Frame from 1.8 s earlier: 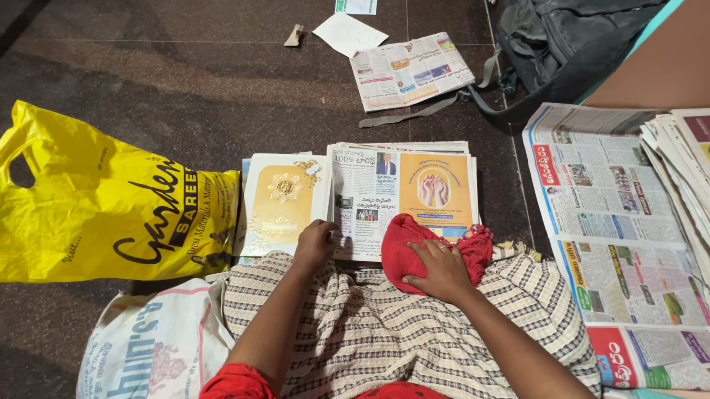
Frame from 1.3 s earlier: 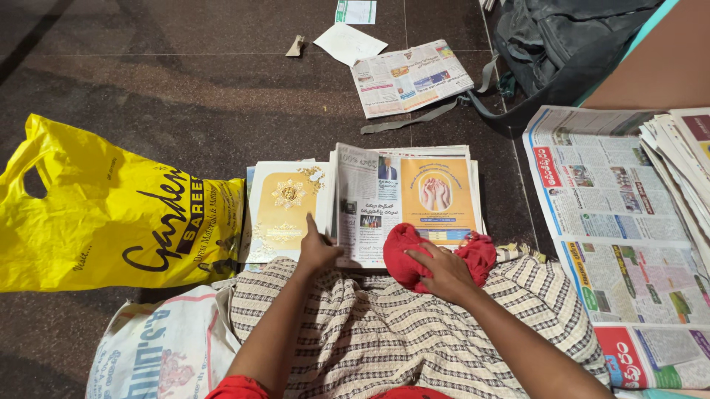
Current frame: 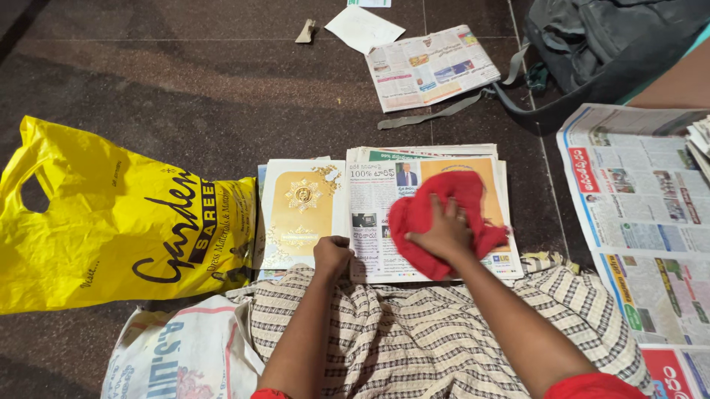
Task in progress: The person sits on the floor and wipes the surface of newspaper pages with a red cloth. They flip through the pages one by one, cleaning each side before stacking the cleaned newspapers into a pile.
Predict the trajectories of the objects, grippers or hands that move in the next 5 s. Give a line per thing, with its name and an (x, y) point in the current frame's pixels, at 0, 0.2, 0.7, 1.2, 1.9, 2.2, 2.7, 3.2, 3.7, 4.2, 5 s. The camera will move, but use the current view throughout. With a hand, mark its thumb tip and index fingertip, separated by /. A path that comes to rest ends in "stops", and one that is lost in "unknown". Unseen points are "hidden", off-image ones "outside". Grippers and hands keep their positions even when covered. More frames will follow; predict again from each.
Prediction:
red cloth: (444, 222) (385, 232) (488, 208) (370, 214) (483, 197) (494, 231) (517, 237) (522, 231) (394, 251) (477, 221) (422, 216)
folded newspaper with orange advert: (427, 219) (429, 219) (426, 219) (418, 219) (418, 226) (416, 222) (423, 207) (405, 213) (407, 204) (400, 210) (420, 220)
left hand: (352, 252)/(346, 242) (351, 254)/(347, 250) (352, 251)/(347, 245) (352, 250)/(344, 241) (356, 252)/(344, 245) (349, 247)/(341, 241) (334, 231)/(325, 231) (350, 239)/(335, 228) (367, 257)/(353, 250) (355, 260)/(330, 226) (352, 258)/(339, 227)
right hand: (405, 238)/(435, 192) (363, 268)/(359, 219) (465, 221)/(477, 186) (350, 238)/(339, 207) (464, 205)/(475, 176) (482, 238)/(494, 209) (511, 233)/(534, 213) (512, 231)/(534, 209) (385, 263)/(379, 228) (469, 232)/(481, 198) (417, 230)/(420, 202)

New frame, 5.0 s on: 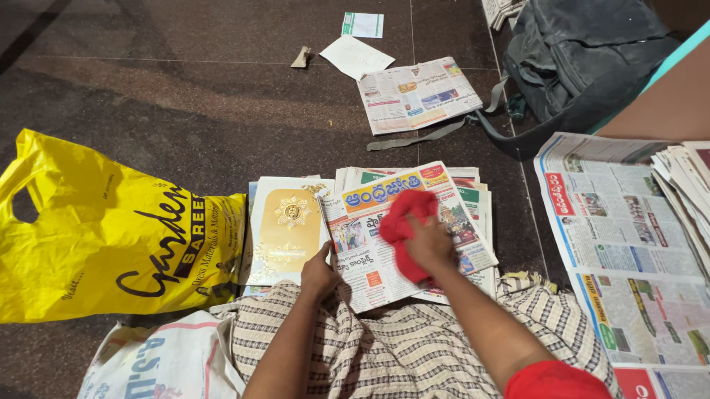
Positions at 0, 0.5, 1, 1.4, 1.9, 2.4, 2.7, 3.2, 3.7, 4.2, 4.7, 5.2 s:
red cloth: (410, 231) (413, 242) (374, 205) (456, 208) (495, 248) (466, 270) (442, 281) (447, 288) stops
folded newspaper with orange advert: (408, 235) (409, 227) (408, 222) (399, 226) (416, 240) (369, 194) (330, 177) (415, 227) (509, 210) (705, 197) outside outside
left hand: (342, 271)/(330, 241) (343, 272)/(332, 249) (340, 274)/(327, 245) (339, 271)/(327, 248) (339, 257)/(337, 234) (282, 220)/(279, 202) (249, 211)/(246, 192) (302, 239)/(306, 221) (345, 206)/(336, 180) (362, 274)/(356, 257) stops
right hand: (405, 245)/(409, 218) (403, 256)/(400, 229) (372, 217)/(373, 187) (450, 213)/(464, 187) (488, 259)/(507, 233) (465, 273)/(472, 250) (457, 249)/(458, 230) (491, 207)/(517, 175) (556, 224)/(552, 214) outside outside outside

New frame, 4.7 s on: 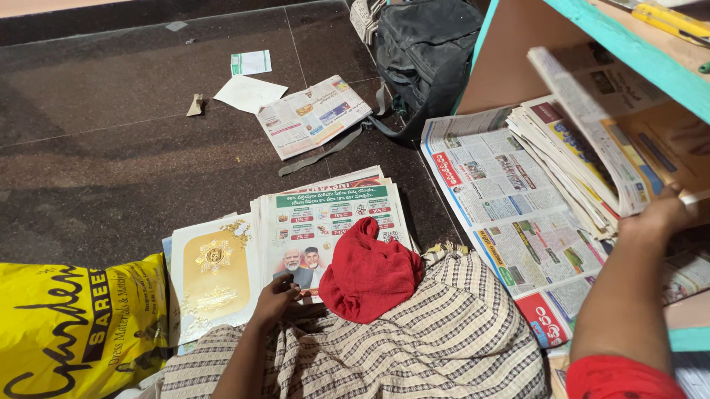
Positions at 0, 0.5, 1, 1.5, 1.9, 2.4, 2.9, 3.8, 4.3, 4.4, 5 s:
red cloth: (369, 274) (369, 274) (369, 274) (369, 274) (369, 274) (363, 268) (370, 259) (367, 261) (324, 254) (300, 269) (381, 230)
folded newspaper with orange advert: (632, 133) (608, 151) (613, 146) (595, 146) (533, 131) stops
left hand: (297, 288)/(293, 275) (296, 292)/(291, 279) (294, 291)/(288, 276) (265, 284)/(257, 279) (272, 291)/(265, 273) (267, 287)/(265, 286) (284, 281)/(284, 271) (264, 282)/(257, 271) (274, 289)/(263, 275) (269, 282)/(261, 275) (268, 279)/(271, 283)
right hand: (677, 181)/(681, 181) (590, 208)/(623, 221) (645, 203)/(637, 200) (636, 193)/(650, 186) (384, 231)/(385, 207) (364, 276)/(366, 239) (376, 255)/(386, 229) (359, 281)/(363, 239) (300, 280)/(302, 241) (287, 300)/(276, 267) (367, 228)/(374, 202)

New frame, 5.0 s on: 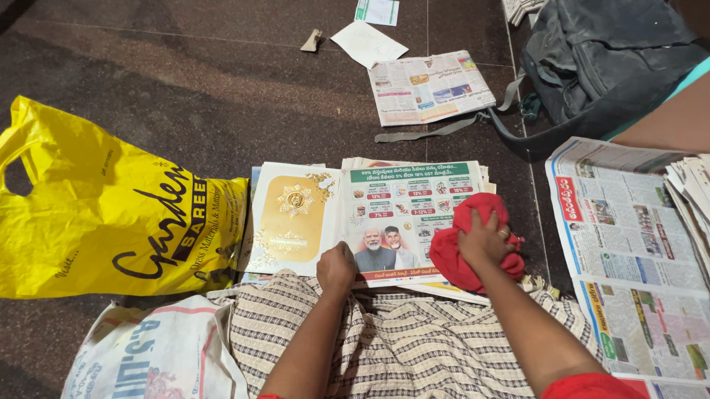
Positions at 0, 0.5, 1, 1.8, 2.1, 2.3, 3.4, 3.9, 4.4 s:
red cloth: (475, 242) (376, 229) (434, 203) (487, 259) (495, 258) (492, 259) (489, 208) (412, 255) (423, 240)
folded newspaper with green-and-white advert: (415, 223) (422, 223) (415, 225) (414, 221) (388, 193) (414, 142) (394, 223) (403, 223) (408, 222)
left hand: (346, 251)/(346, 255) (349, 254)/(349, 252) (345, 250)/(346, 263) (342, 247)/(340, 244) (309, 231)/(312, 223) (301, 206)/(308, 189) (328, 264)/(326, 240) (327, 258)/(328, 249) (332, 255)/(328, 250)
right hand: (457, 234)/(474, 208) (360, 235)/(346, 213) (415, 199)/(425, 172) (485, 250)/(512, 228) (495, 247)/(525, 231) (493, 248)/(524, 231) (465, 236)/(469, 207) (387, 255)/(385, 237) (407, 244)/(408, 212)

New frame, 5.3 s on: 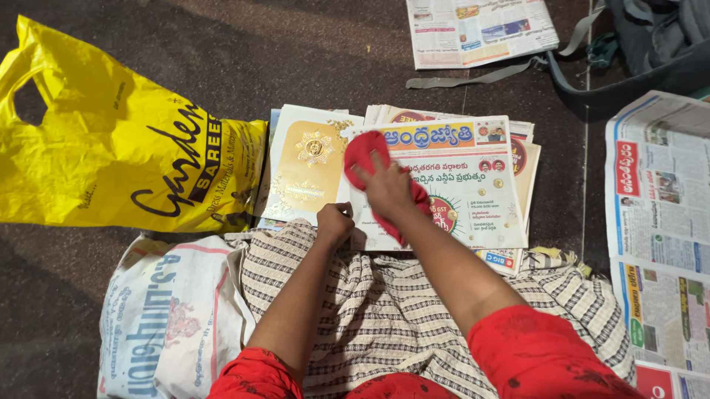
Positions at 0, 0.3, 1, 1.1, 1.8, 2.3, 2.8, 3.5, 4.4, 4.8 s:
red cloth: (383, 183) (465, 160) (523, 223) (512, 227) (485, 252) (485, 252) (485, 252) (485, 252) (485, 252) (479, 245)
folded newspaper with green-and-white advert: (435, 184) (434, 187) (450, 200) (445, 199) (408, 196) (672, 138) outside outside outside outside
left hand: (347, 222)/(352, 213) (346, 222)/(342, 202) (367, 217)/(361, 185) (362, 203)/(360, 174) (290, 151)/(316, 107) (337, 187)/(321, 150) (346, 219)/(337, 192) (342, 225)/(342, 202) (352, 210)/(348, 205) (366, 219)/(363, 211)
right hand: (372, 195)/(359, 169) (447, 163)/(446, 133) (505, 224)/(516, 194) (497, 232)/(505, 200) (498, 153)/(492, 135) (656, 203)/(647, 189) outside outside (623, 198)/(614, 194) (436, 259)/(449, 216)

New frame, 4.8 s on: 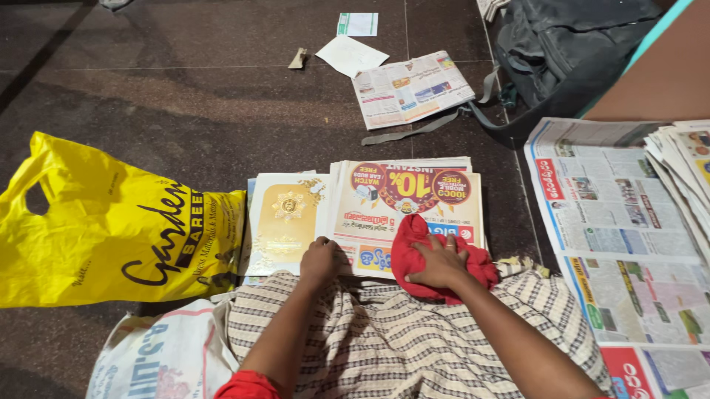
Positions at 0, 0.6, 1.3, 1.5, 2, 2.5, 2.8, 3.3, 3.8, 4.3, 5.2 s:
red cloth: (438, 260) (440, 261) (492, 251) (494, 253) (491, 250) (480, 253) (479, 252) (477, 249) (477, 252) (467, 248) (525, 240)
left hand: (339, 258)/(336, 251) (338, 247)/(329, 242) (330, 257)/(326, 254) (334, 254)/(335, 251) (401, 290)/(407, 284) (339, 247)/(317, 229) (341, 254)/(324, 253) (359, 245)/(349, 242) (436, 275)/(438, 254) (341, 249)/(319, 229) (341, 258)/(330, 243)
right hand: (407, 282)/(412, 242) (420, 277)/(421, 248) (517, 234)/(508, 223) (519, 236)/(508, 223) (515, 233)/(503, 222) (499, 235)/(493, 229) (499, 234)/(492, 228) (496, 231)/(488, 223) (490, 236)/(485, 232) (460, 237)/(492, 215) (482, 225)/(484, 223)

